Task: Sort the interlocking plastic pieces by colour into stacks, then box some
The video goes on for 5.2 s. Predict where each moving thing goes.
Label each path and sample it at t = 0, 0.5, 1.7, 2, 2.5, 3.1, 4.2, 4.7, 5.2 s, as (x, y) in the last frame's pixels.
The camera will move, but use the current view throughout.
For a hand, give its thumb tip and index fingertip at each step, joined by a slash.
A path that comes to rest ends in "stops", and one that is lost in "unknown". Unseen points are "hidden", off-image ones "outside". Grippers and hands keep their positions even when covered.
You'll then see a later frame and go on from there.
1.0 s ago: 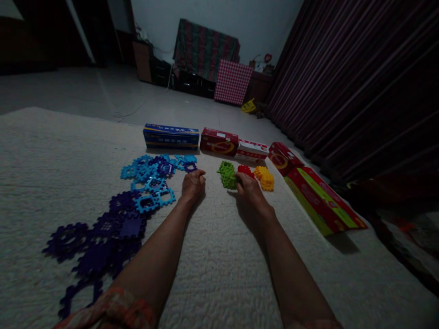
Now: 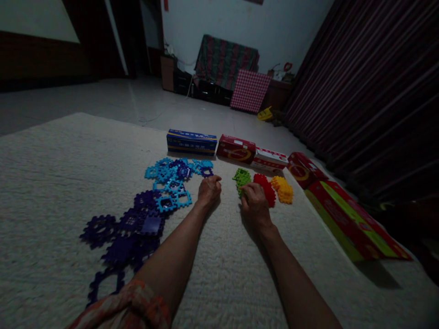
left hand: (217, 183)/(222, 179) (217, 183)/(221, 179) (211, 200)/(220, 195) (197, 187)/(205, 181) (162, 158)/(164, 153) (171, 164)/(167, 154) (171, 166)/(169, 160) (172, 158)/(170, 152) (182, 173)/(180, 164)
right hand: (244, 196)/(238, 190) (246, 196)/(240, 192) (233, 216)/(226, 214) (231, 209)/(225, 205) (229, 205)/(225, 202) (230, 205)/(225, 202) stops

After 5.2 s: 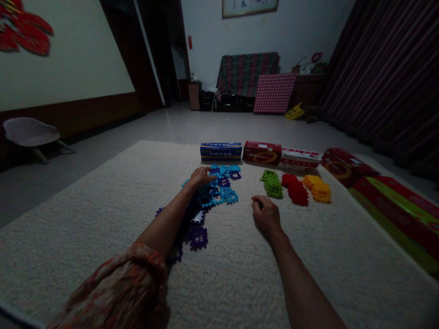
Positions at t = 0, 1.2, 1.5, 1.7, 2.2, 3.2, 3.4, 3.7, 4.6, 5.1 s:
light blue plastic piece: hidden hidden (208, 182) (210, 172) (228, 191) (237, 203) stops
left hand: (215, 177)/(212, 170) (214, 182)/(216, 170) (214, 177)/(215, 170) (213, 171)/(212, 165) (224, 185)/(226, 179) (209, 180)/(210, 176) (209, 186)/(203, 179) (208, 192)/(204, 183) (207, 192)/(207, 182) (201, 185)/(203, 178)
right hand: (256, 203)/(251, 199) (256, 202)/(250, 200) (256, 202)/(250, 200) (256, 202)/(250, 200) (254, 202)/(249, 199) (236, 209)/(235, 199) (239, 207)/(237, 199) (240, 206)/(238, 198) (238, 209)/(237, 197) (237, 210)/(237, 196)

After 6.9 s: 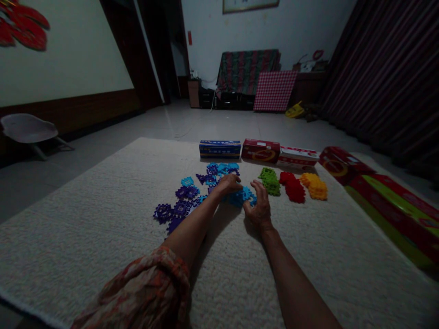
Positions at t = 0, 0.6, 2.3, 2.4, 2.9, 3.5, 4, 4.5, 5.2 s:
light blue plastic piece: (246, 193) (237, 191) (244, 196) (244, 196) hidden hidden hidden hidden hidden
light blue square frame piece: (217, 195) (217, 195) hidden hidden hidden (220, 193) (219, 195) (235, 197) (236, 199)
left hand: (241, 188)/(242, 185) (192, 184)/(191, 177) (233, 187)/(234, 185) (235, 188)/(239, 186) (236, 190)/(238, 186) (217, 188)/(216, 181) (214, 190)/(216, 185) (229, 190)/(231, 185) (227, 186)/(233, 183)
right hand: (248, 201)/(250, 183) (235, 205)/(228, 196) (248, 208)/(252, 192) (245, 209)/(250, 192) (243, 210)/(246, 194) (244, 207)/(247, 193) (247, 204)/(248, 193) (245, 204)/(250, 191) (246, 199)/(249, 188)

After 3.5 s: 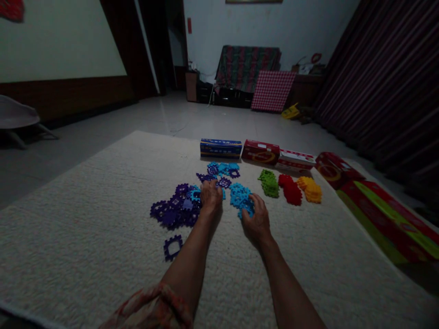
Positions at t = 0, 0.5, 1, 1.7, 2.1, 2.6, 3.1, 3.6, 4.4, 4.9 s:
light blue square frame piece: (195, 194) (195, 194) (195, 194) (195, 194) (195, 194) (195, 194) (195, 194) (195, 194) (196, 194) (217, 179)
light blue square frame piece: (222, 194) (221, 196) (236, 198) (237, 200) (236, 206) (236, 206) (236, 206) (236, 206) hidden hidden
left hand: (218, 188)/(217, 182) (215, 190)/(217, 185) (230, 191)/(232, 186) (227, 187)/(234, 184) (219, 183)/(225, 179) (215, 183)/(219, 177) (217, 184)/(224, 178) (214, 183)/(222, 176) (183, 179)/(180, 171) (195, 189)/(195, 182)
right hand: (245, 209)/(248, 195) (247, 206)/(249, 194) (246, 205)/(251, 193) (247, 200)/(250, 190) (236, 178)/(231, 173) (233, 180)/(229, 178) (237, 180)/(233, 179) (236, 176)/(230, 175) (198, 204)/(193, 194) (218, 184)/(217, 176)

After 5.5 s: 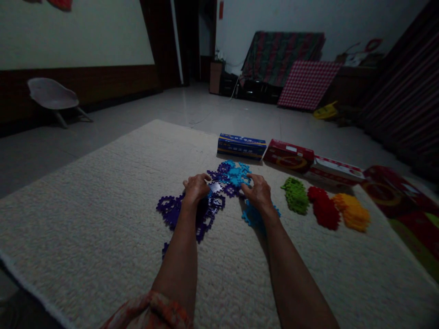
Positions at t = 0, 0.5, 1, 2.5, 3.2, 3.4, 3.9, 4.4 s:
light blue square frame piece: (244, 181) (240, 181) (224, 187) (262, 182) (263, 189) (262, 189) (258, 193) (252, 197)
left hand: (204, 187)/(211, 181) (212, 179)/(217, 172) (217, 180)/(220, 172) (239, 179)/(246, 176) (237, 178)/(243, 176) (237, 178)/(243, 175) (232, 176)/(238, 172) (226, 175)/(231, 168)
right hand: (244, 183)/(245, 175) (236, 184)/(238, 173) (218, 192)/(219, 178) (266, 187)/(263, 179) (267, 192)/(259, 182) (265, 192)/(259, 182) (265, 191)/(256, 191) (260, 186)/(252, 185)

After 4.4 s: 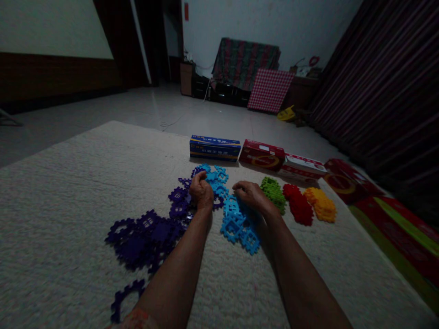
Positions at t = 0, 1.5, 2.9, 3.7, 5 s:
light blue window-pattern piece: (220, 178) (222, 176) (245, 183) hidden hidden
left hand: (200, 181)/(206, 173) (207, 185)/(212, 180) (206, 185)/(211, 179) (208, 186)/(210, 184) (208, 186)/(209, 183)
right hand: (238, 190)/(230, 189) (223, 168)/(224, 168) (244, 182)/(239, 174) (214, 175)/(211, 174) (217, 178)/(214, 179)

